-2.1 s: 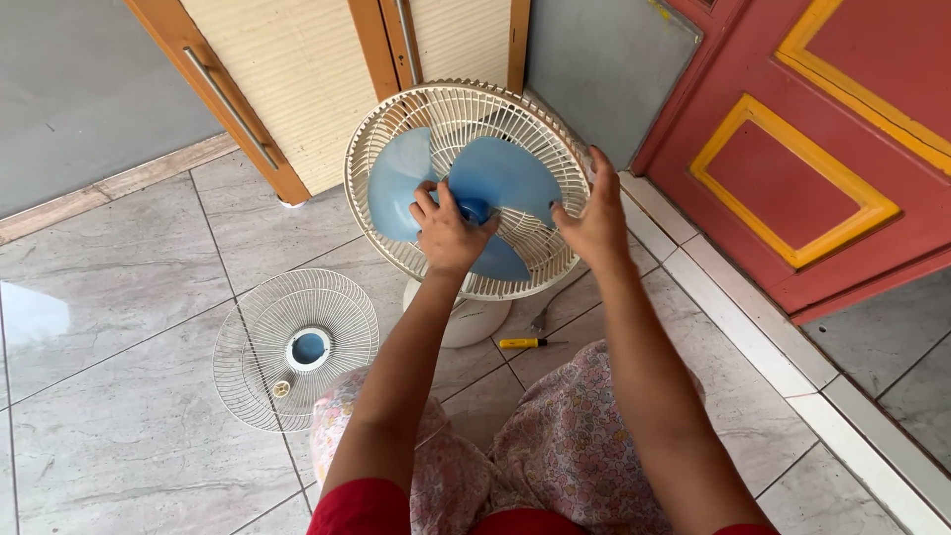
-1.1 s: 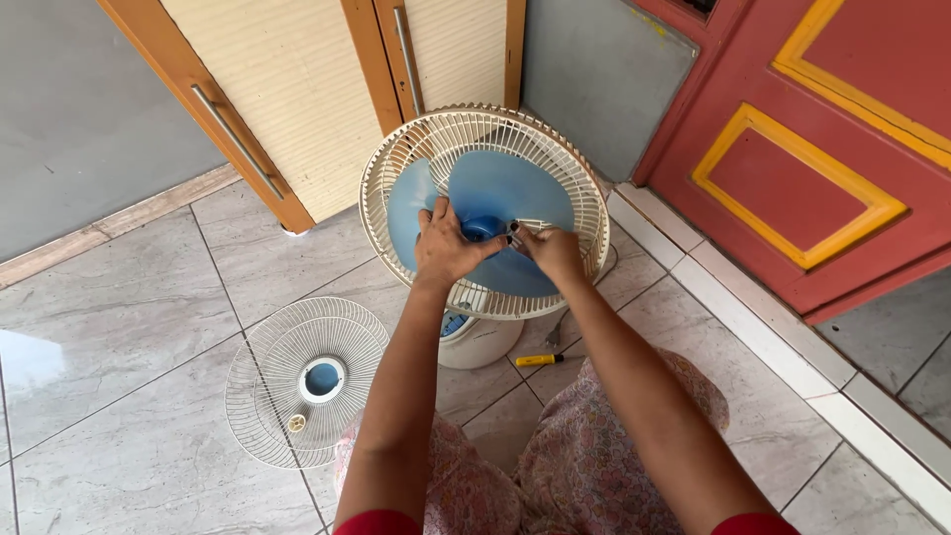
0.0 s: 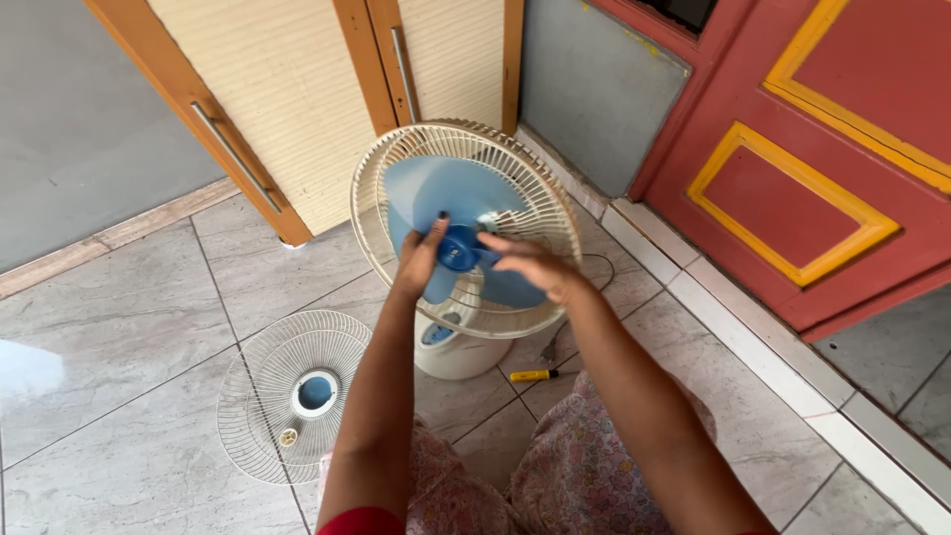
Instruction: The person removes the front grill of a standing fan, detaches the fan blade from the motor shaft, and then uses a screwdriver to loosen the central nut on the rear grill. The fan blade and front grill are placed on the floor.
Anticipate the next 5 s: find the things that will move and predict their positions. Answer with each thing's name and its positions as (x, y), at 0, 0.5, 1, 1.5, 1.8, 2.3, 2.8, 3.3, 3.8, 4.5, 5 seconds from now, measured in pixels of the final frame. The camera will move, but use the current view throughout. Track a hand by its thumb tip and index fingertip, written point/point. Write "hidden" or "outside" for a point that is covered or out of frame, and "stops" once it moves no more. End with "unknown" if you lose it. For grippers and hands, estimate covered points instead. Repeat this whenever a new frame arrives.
blue three-blade fan propeller: (459, 242) (439, 238) (441, 245) (456, 248) (454, 249) (455, 244) (471, 262) (460, 249) (464, 249) (457, 250) (444, 251)
left hand: (443, 215)/(441, 222) (469, 231)/(396, 239) (471, 232)/(411, 238) (459, 228)/(433, 220) (454, 226)/(452, 225) (448, 219)/(448, 218) (434, 250)/(420, 251) (461, 267)/(440, 242) (463, 267)/(449, 241) (453, 266)/(435, 228) (453, 250)/(397, 217)
right hand: (487, 262)/(472, 232) (497, 238)/(489, 231) (511, 250)/(482, 232) (521, 248)/(480, 228) (523, 255)/(486, 235) (521, 243)/(488, 225) (544, 234)/(518, 223) (479, 263)/(489, 227) (478, 268)/(491, 232) (472, 269)/(490, 240) (546, 229)/(538, 207)

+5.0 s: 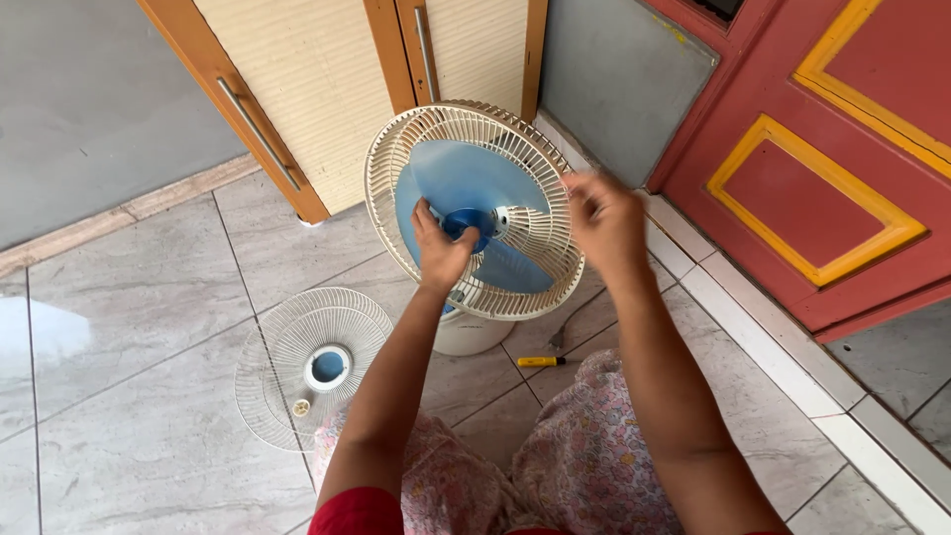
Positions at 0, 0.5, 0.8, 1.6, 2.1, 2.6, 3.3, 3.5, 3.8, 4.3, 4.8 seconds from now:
blue three-blade fan propeller: (467, 226) (453, 218) (419, 197) (399, 169) (379, 171) (361, 196) (399, 244) (447, 231) stops
cream electric fan with rear grill: (478, 218) (458, 220) (434, 215) (431, 216) (427, 221) (417, 227) (430, 215) (457, 198) (455, 208) (480, 210) (479, 228)
left hand: (475, 228)/(422, 193) (442, 238)/(408, 184) (424, 232)/(397, 177) (428, 234)/(392, 193) (423, 232)/(389, 203) (408, 218)/(383, 214) (414, 243)/(401, 230) (406, 257)/(395, 225) (420, 254)/(404, 223) (398, 238)/(392, 228) (383, 216)/(347, 217)
right hand: (569, 208)/(562, 187) (515, 247)/(513, 190) (490, 270)/(464, 210) (437, 233)/(434, 174) (440, 231)/(435, 175) (451, 228)/(442, 176) (506, 182)/(475, 128) (547, 148)/(517, 99) (547, 155)/(535, 119) (565, 145)/(553, 117) (575, 227)/(582, 172)

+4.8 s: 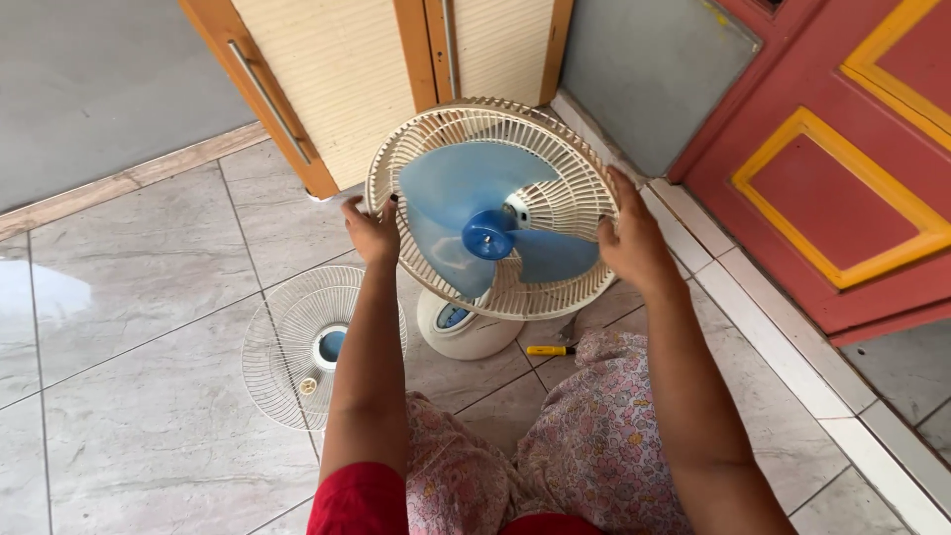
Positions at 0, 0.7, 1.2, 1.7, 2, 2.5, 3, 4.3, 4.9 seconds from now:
blue three-blade fan propeller: (489, 233) (489, 233) (489, 233) (489, 233) (471, 191) (473, 189) (479, 183) (497, 236) (508, 232)
cream electric fan with rear grill: (496, 213) (490, 194) (484, 184) (491, 183) (491, 181) (494, 182) (490, 181) (487, 194) (489, 197)
left hand: (395, 195)/(358, 194) (383, 205)/(388, 204) (382, 238)/(374, 224) (393, 219)/(392, 223) (394, 219)/(393, 222) (401, 225)/(386, 216) (379, 156)/(372, 130) (384, 217)/(368, 185) (387, 222)/(369, 188)
right hand: (599, 216)/(611, 157) (585, 250)/(603, 215) (572, 197)/(579, 164) (540, 221)/(552, 212) (471, 228)/(521, 182) (479, 212)/(510, 156) (467, 209)/(506, 163) (483, 230)/(503, 169) (481, 223)/(512, 173)

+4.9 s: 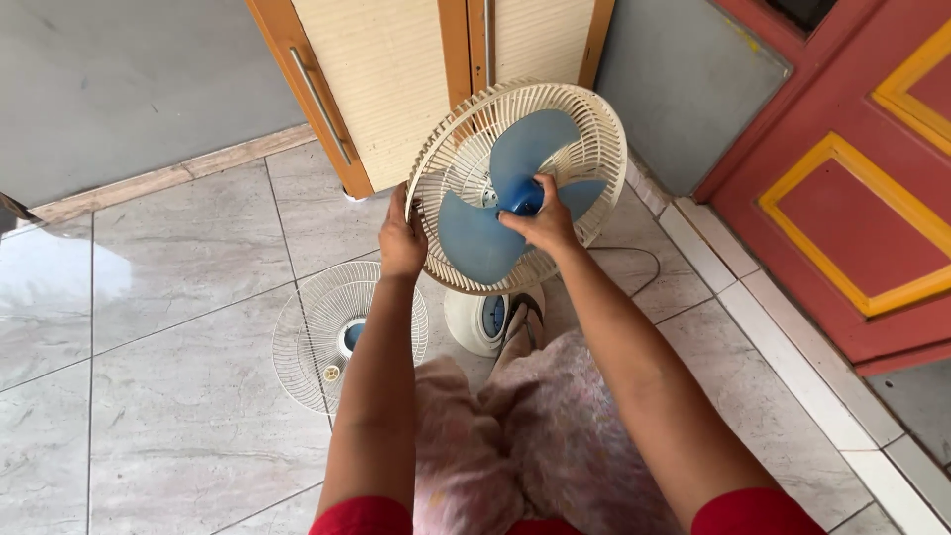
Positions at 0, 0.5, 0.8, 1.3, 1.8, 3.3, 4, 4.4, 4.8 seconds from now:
blue three-blade fan propeller: (520, 198) (508, 198) (510, 201) (524, 236) (551, 236) (556, 251) (399, 313) (389, 304) (349, 318)
cream electric fan with rear grill: (511, 193) (517, 186) (522, 188) (528, 159) (517, 169) (525, 184) stops
left hand: (414, 210)/(401, 177) (470, 151)/(447, 93) (460, 140)/(459, 96) (447, 115)/(450, 108) (454, 165)/(423, 110) (470, 239)/(456, 205) (318, 317)/(302, 290) (320, 344)/(303, 320) (355, 318)/(341, 299)
right hand: (502, 217)/(535, 174) (510, 230)/(521, 169) (510, 233)/(518, 174) (510, 260)/(529, 200) (542, 264)/(572, 214) (553, 274)/(542, 212) (476, 274)/(468, 275) (405, 323)/(388, 302) (456, 321)/(453, 300)

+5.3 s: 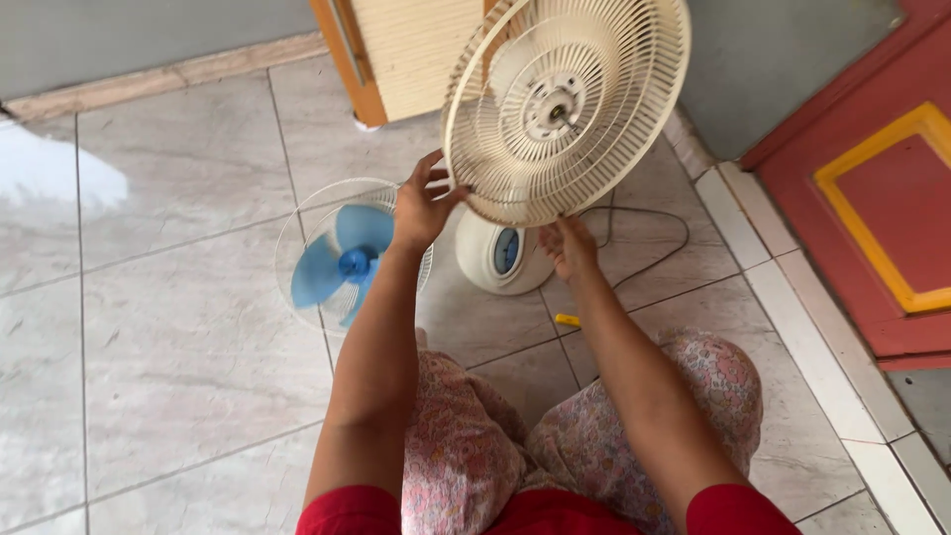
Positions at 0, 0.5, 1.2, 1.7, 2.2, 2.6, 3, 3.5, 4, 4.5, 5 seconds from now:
white plastic lock nut: (556, 110) (556, 110) (556, 110) (552, 120) (553, 127) stops
left hand: (467, 192)/(443, 151) (424, 174)/(422, 140) (443, 166)/(417, 124) (441, 154)/(426, 115) (441, 157)/(432, 120) (444, 164)/(434, 125) stops
right hand: (556, 207)/(554, 206) (615, 187)/(625, 166) (630, 171)/(660, 140) (539, 161)/(549, 120) (543, 155)/(558, 121) (541, 154)/(560, 117) (535, 147)/(566, 121) (535, 149)/(561, 124) (537, 152)/(563, 116) (534, 146)/(568, 109) (537, 155)/(556, 118)

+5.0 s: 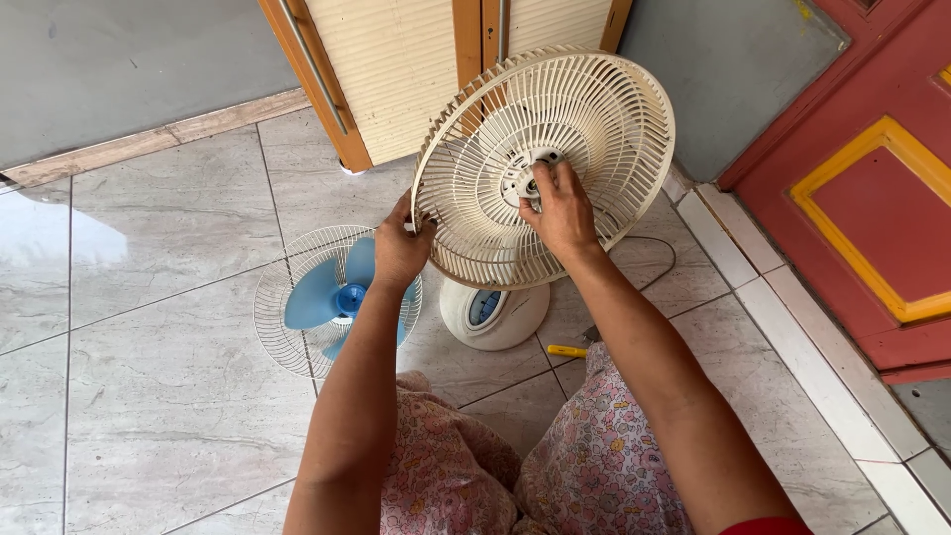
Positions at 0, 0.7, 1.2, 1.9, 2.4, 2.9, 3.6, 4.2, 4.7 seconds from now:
white plastic lock nut: (532, 184) (534, 186) (531, 187) (528, 182) (531, 185) (534, 187) (532, 186) (539, 194) (561, 235)
left hand: (430, 226)/(417, 185) (429, 226)/(416, 186) (433, 226)/(417, 186) (444, 222)/(403, 174) (453, 221)/(410, 162) (453, 223)/(409, 163) (446, 222)/(402, 163) stops
right hand: (523, 203)/(539, 166) (521, 198)/(546, 164) (526, 206)/(534, 169) (533, 207)/(528, 172) (525, 204)/(534, 172) (518, 200)/(539, 172) (513, 209)/(531, 176) (527, 204)/(546, 172) (563, 237)/(550, 217)

